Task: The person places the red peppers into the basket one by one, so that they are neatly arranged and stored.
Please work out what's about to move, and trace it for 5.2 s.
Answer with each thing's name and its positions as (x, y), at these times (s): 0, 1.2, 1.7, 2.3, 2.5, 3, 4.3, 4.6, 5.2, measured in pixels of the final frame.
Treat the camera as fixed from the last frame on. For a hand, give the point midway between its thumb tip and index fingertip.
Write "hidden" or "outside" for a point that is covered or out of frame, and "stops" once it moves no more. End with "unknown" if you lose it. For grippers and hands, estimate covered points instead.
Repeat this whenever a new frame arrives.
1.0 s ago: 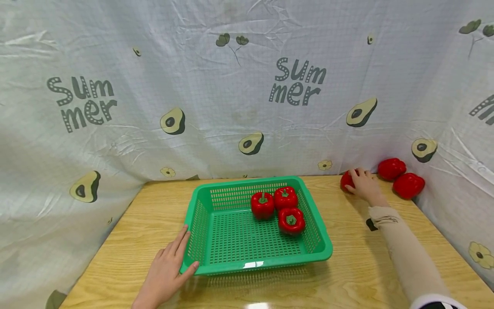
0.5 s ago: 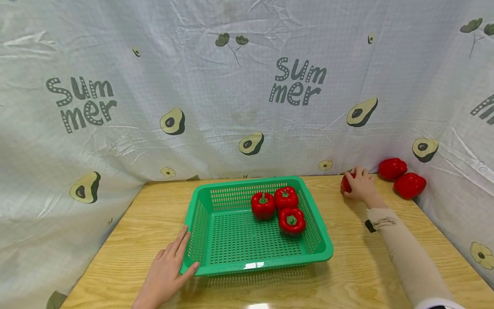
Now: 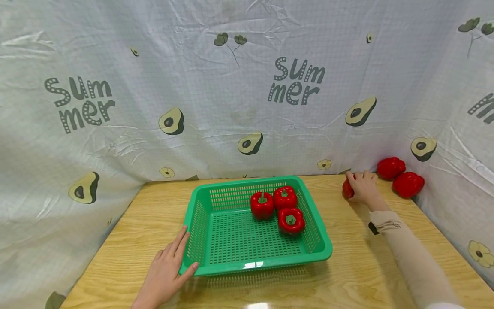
red bell pepper: (351, 187) (351, 187) (344, 188) (332, 190) (327, 191) (318, 192) (269, 202) (261, 205) (263, 218)
right hand: (345, 188) (344, 187) (336, 188) (324, 190) (322, 193) (314, 195) (259, 207) (250, 211) (252, 227)

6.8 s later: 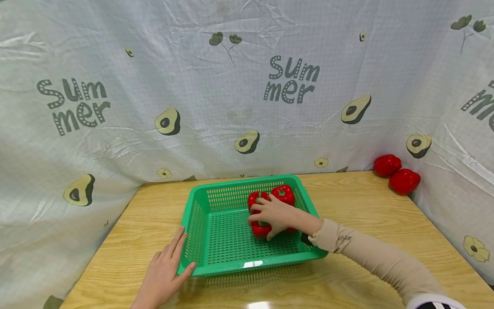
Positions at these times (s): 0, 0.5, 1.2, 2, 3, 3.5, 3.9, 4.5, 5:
red bell pepper: (404, 181) (404, 181) (404, 181) (404, 181) (402, 180) (402, 181) (401, 183) (406, 189) (406, 192)
right hand: (255, 233) (255, 225) (290, 217) (344, 201) (397, 182) (400, 181) (397, 184) (401, 191) (398, 194)

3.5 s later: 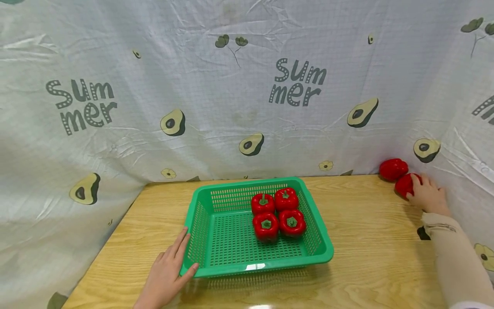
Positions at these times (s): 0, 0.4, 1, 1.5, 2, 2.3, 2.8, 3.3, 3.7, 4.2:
red bell pepper: (408, 186) (407, 188) (413, 194) (412, 197) (405, 198) (397, 196) (381, 193) (367, 191) (352, 189) (330, 188)
right hand: (407, 186) (403, 189) (407, 196) (404, 199) (397, 199) (393, 199) (369, 191) (356, 191) (342, 191) (319, 191)

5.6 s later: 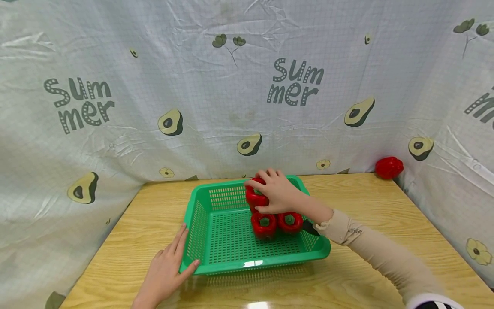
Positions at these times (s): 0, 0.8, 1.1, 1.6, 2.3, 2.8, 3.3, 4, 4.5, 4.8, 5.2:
red bell pepper: (259, 192) (239, 199) (237, 200) (237, 202) (237, 207) stops
right hand: (247, 195) (230, 198) (228, 200) (226, 205) (228, 213) (228, 212) (231, 210) (262, 198) (301, 188) (329, 183) (358, 177)

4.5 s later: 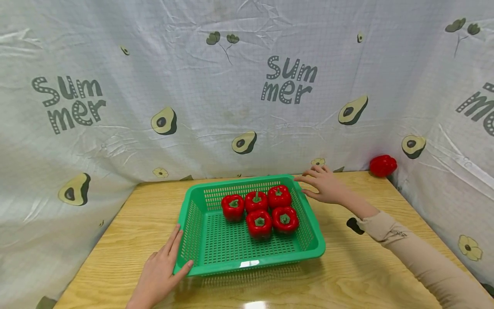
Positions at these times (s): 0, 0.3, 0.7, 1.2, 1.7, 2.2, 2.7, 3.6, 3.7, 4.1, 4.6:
red bell pepper: (383, 166) (383, 166) (383, 166) (383, 166) (381, 166) (379, 169) (373, 170) (370, 175) (370, 175) (370, 177) (370, 180)
right hand: (295, 186) (323, 181) (352, 175) (381, 174) (382, 170) (377, 173) (372, 171) (366, 174) (365, 175) (365, 178) (366, 179)

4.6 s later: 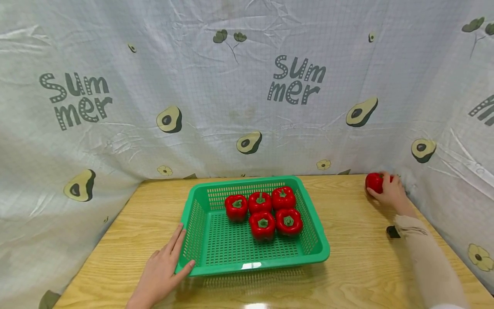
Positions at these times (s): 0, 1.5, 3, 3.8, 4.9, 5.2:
red bell pepper: (377, 184) (369, 194) (313, 196) (276, 203) (239, 218) (237, 221)
right hand: (373, 182) (364, 192) (301, 206) (262, 214) (228, 221) (228, 224)

